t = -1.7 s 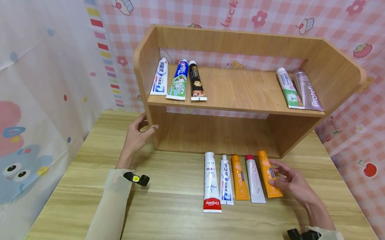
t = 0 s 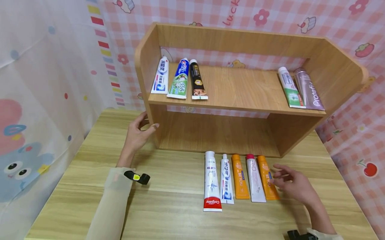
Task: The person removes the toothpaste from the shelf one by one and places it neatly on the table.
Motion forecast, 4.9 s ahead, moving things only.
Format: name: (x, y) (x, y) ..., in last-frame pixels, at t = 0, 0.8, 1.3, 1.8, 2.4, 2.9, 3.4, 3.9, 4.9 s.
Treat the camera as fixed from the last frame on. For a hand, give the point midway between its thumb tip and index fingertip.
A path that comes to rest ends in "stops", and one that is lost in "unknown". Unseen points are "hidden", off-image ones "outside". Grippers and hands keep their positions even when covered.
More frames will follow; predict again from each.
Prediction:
white and green toothpaste tube: (291, 87) (291, 87) (291, 87) (291, 87) (291, 87) (291, 87) (291, 87) (291, 87) (281, 86)
right hand: (266, 171) (267, 154) (271, 145) (278, 134) (287, 120) (291, 105) (295, 85) (292, 74) (279, 76)

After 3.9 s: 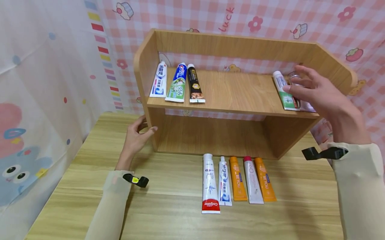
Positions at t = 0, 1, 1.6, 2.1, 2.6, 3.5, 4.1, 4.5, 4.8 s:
white and green toothpaste tube: (285, 91) (275, 89) (272, 88) (272, 91) (274, 90) (279, 90) (282, 92) (284, 93) (287, 98)
right hand: (285, 77) (274, 80) (267, 83) (265, 86) (267, 86) (272, 88) (276, 91) (281, 92) (284, 96)

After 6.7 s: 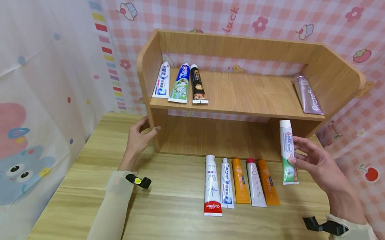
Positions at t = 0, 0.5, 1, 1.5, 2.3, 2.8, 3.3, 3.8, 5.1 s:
white and green toothpaste tube: (288, 153) (285, 167) (284, 179) (282, 184) stops
right hand: (284, 149) (280, 161) (279, 172) (276, 177) (278, 180) (280, 175) (283, 161) (289, 144) (301, 91)

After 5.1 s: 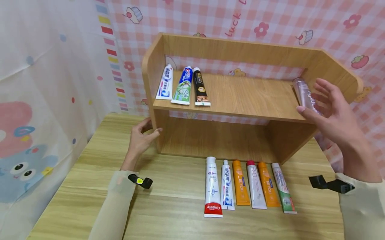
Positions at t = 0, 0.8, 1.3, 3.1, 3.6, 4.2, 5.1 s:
metallic purple Protefix tube: (306, 98) (305, 97) (300, 97) (288, 93) (290, 93) (290, 93) (291, 99)
right hand: (301, 94) (294, 83) (291, 85) (282, 90) (283, 90) (283, 90) (285, 96)

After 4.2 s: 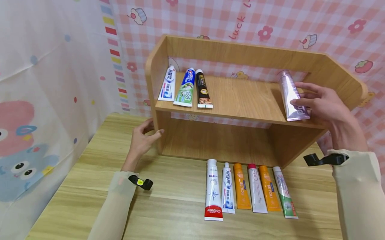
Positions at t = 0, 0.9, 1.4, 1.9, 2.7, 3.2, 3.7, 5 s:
metallic purple Protefix tube: (293, 97) (294, 102) (294, 114) (293, 129) (298, 148) (298, 162) (299, 175) (301, 192)
right hand: (286, 93) (288, 100) (291, 112) (290, 126) (294, 146) (294, 159) (294, 169) (293, 185)

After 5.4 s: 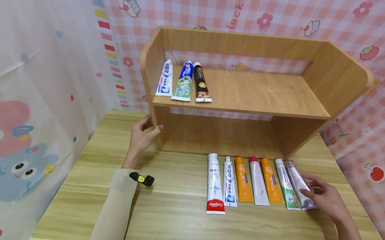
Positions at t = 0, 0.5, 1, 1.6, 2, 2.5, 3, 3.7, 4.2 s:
right hand: (294, 180) (298, 180) (299, 180) (300, 179) (300, 173) (297, 158) (288, 143) (270, 113) (259, 92)

